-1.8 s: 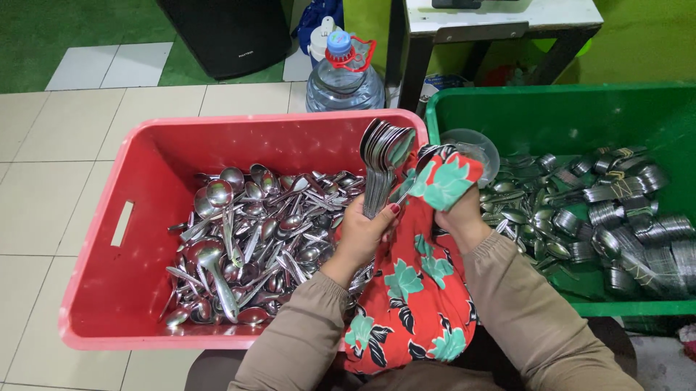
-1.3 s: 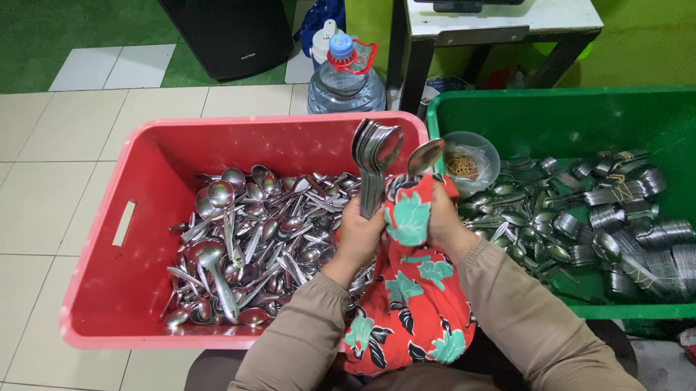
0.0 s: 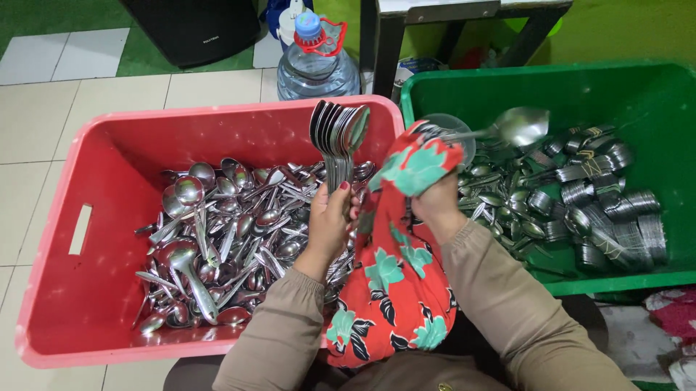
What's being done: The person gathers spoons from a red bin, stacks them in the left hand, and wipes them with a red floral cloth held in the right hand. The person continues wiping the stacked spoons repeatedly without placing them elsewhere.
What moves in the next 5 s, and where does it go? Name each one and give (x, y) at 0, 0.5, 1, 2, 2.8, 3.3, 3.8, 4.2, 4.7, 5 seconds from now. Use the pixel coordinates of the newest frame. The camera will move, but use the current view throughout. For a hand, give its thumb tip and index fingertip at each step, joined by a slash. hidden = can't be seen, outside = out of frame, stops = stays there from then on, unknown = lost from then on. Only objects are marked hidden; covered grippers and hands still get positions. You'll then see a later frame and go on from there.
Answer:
bunch of stacked metal spoons: (338, 155) (365, 162) (355, 160) (346, 160) (344, 159) (343, 161) (340, 158) (362, 161) stops
metal spoon: hidden (393, 174) (390, 171) (386, 166) (424, 143) (425, 137) hidden hidden hidden hidden
left hand: (346, 180)/(350, 190) (379, 197)/(371, 204) (379, 194)/(367, 201) (373, 192)/(362, 199) (368, 192)/(359, 198) (372, 194)/(358, 201) (349, 186)/(354, 194) (372, 195)/(369, 199) (380, 199)/(373, 202) (381, 199)/(374, 203)
right hand: (413, 150)/(385, 155) (431, 148)/(404, 144) (429, 147)/(410, 145) (429, 151)/(411, 154) (430, 140)/(409, 140) (406, 160)/(381, 167) (408, 146)/(394, 155) (407, 144)/(392, 150) (416, 147)/(400, 149) (415, 148)/(398, 147)

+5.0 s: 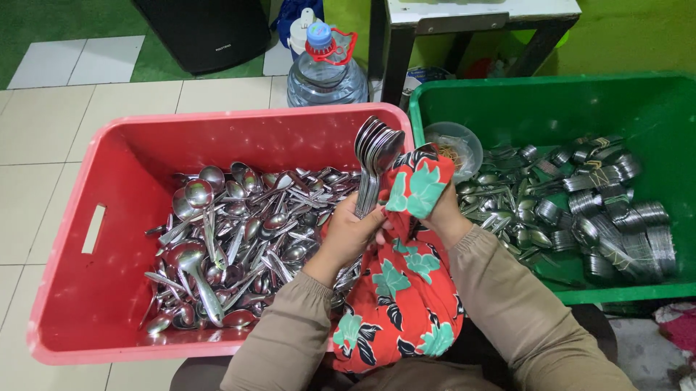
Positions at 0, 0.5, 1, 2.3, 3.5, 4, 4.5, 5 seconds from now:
bunch of stacked metal spoons: (372, 168) (370, 168) (370, 166) (355, 162) (364, 163) (370, 167) stops
metal spoon: hidden hidden (397, 194) (432, 153) hidden hidden hidden hidden
left hand: (387, 204)/(380, 208) (386, 204)/(379, 208) (386, 204)/(380, 209) (377, 196)/(372, 202) (373, 193)/(375, 196) (386, 202)/(380, 205) stops
right hand: (421, 154)/(405, 153) (435, 155)/(420, 150) (427, 155)/(414, 163) (453, 148)/(422, 145) (436, 151)/(413, 154) (432, 153)/(414, 156) (434, 150)/(420, 154) (431, 151)/(420, 148)

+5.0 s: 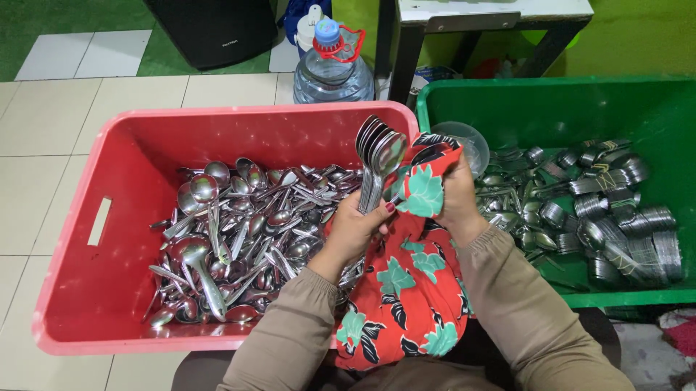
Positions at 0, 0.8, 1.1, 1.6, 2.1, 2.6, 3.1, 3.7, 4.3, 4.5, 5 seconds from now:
bunch of stacked metal spoons: (375, 168) (367, 167) (359, 166) (357, 161) (355, 164) (356, 162) (376, 169) (374, 167) (371, 168) (374, 168) (366, 167)
metal spoon: (403, 190) (398, 191) (404, 171) (425, 156) (443, 145) (532, 155) hidden hidden hidden hidden hidden
left hand: (392, 202)/(384, 207) (389, 200)/(382, 204) (385, 196)/(379, 202) (379, 190)/(374, 199) (384, 195)/(374, 201) (364, 181)/(376, 199) (390, 199)/(386, 206) (395, 204)/(385, 205) (394, 203)/(384, 208) (396, 203)/(386, 210) (389, 197)/(381, 205)
right hand: (436, 150)/(425, 147) (439, 152)/(441, 170) (421, 162)/(401, 167) (444, 144)/(421, 157) (414, 162)/(400, 179) (442, 152)/(443, 165) (434, 157)/(431, 168) (450, 158)/(444, 167) (456, 158)/(448, 165) (462, 156)/(452, 162) (441, 150)/(434, 142)

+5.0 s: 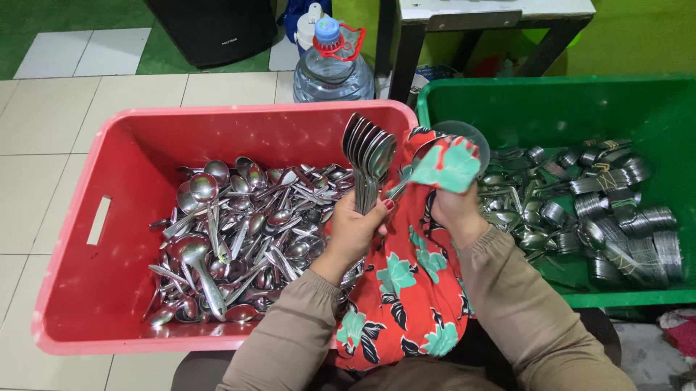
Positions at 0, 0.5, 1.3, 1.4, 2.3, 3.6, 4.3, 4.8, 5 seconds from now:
metal spoon: (406, 180) (406, 168) (435, 151) (441, 149) hidden hidden hidden hidden hidden
metal spoon: hidden hidden hidden hidden hidden (401, 188) (399, 170) (434, 150) (435, 153)
right hand: (441, 149)/(434, 141) (418, 167)/(407, 169) (426, 164)/(416, 167) (421, 167)/(412, 170) (426, 165)/(423, 158) (429, 168)/(435, 155) (417, 171)/(421, 168) (435, 151)/(441, 154) (431, 157)/(443, 161)

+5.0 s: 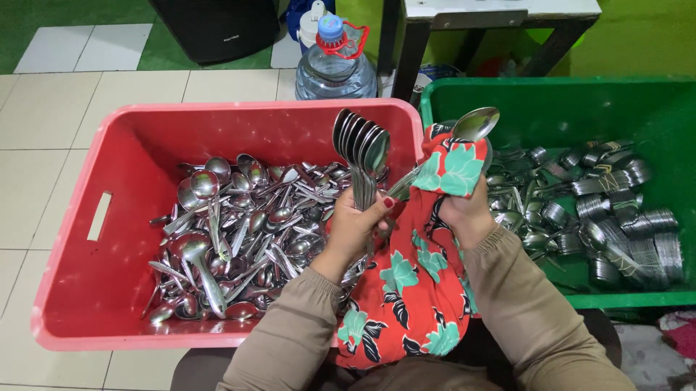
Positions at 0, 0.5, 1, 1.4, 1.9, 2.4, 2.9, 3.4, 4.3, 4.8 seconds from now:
bunch of stacked metal spoons: (362, 162) (356, 162) (355, 162) (377, 167) (379, 167) (372, 166) (373, 164) (365, 165) (362, 165) (355, 166)
metal spoon: (440, 152) (430, 143) (525, 153) hidden hidden hidden hidden hidden hidden hidden
metal spoon: hidden hidden hidden hidden hidden hidden hidden (404, 184) (423, 161) (435, 151)
left hand: (392, 194)/(383, 200) (392, 196)/(378, 201) (367, 189)/(374, 195) (387, 193)/(394, 195) (396, 202)/(390, 201) (392, 197)/(384, 203) (392, 197)/(385, 202) (390, 199)/(384, 205) (382, 196)/(380, 201) (388, 196)/(377, 201)
right hand: (436, 157)/(447, 160) (420, 172)/(429, 171) (439, 161)/(447, 155) (426, 161)/(434, 153) (431, 168)/(438, 156) (437, 163)/(445, 148) (444, 159)/(453, 141) (437, 149)/(432, 155) (414, 175)/(411, 176) (424, 164)/(418, 175)

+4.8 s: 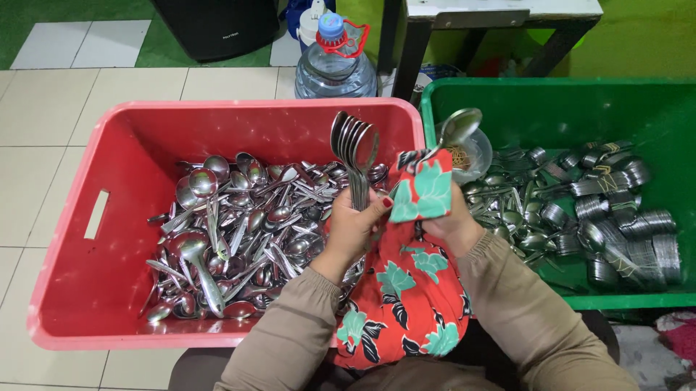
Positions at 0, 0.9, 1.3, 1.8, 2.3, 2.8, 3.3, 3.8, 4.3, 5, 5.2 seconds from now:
bunch of stacked metal spoons: (357, 164) (374, 166) (376, 168) (379, 167) (372, 169) (361, 168) (365, 164) (359, 167) (360, 164) (376, 168) (379, 169)
metal spoon: hidden (395, 172) (397, 174) (400, 177) (403, 179) (397, 171) (438, 153) (430, 139) hidden hidden hidden
left hand: (390, 194)/(378, 200) (388, 196)/(393, 195) (396, 200)/(394, 197) (396, 201)/(395, 199) (393, 197)/(393, 196) (390, 195)/(388, 194) (391, 193)/(387, 196) (394, 198)/(385, 200) (371, 192)/(385, 190) (393, 200)/(394, 198) (398, 204)/(396, 198)
right hand: (426, 163)/(420, 173) (431, 151)/(411, 159) (441, 153)/(415, 159) (436, 151)/(432, 148) (427, 157)/(424, 166) (413, 165)/(414, 184) (436, 165)/(420, 167) (451, 171)/(433, 169) (451, 172)/(429, 166) (441, 159)/(422, 147) (431, 156)/(427, 147)

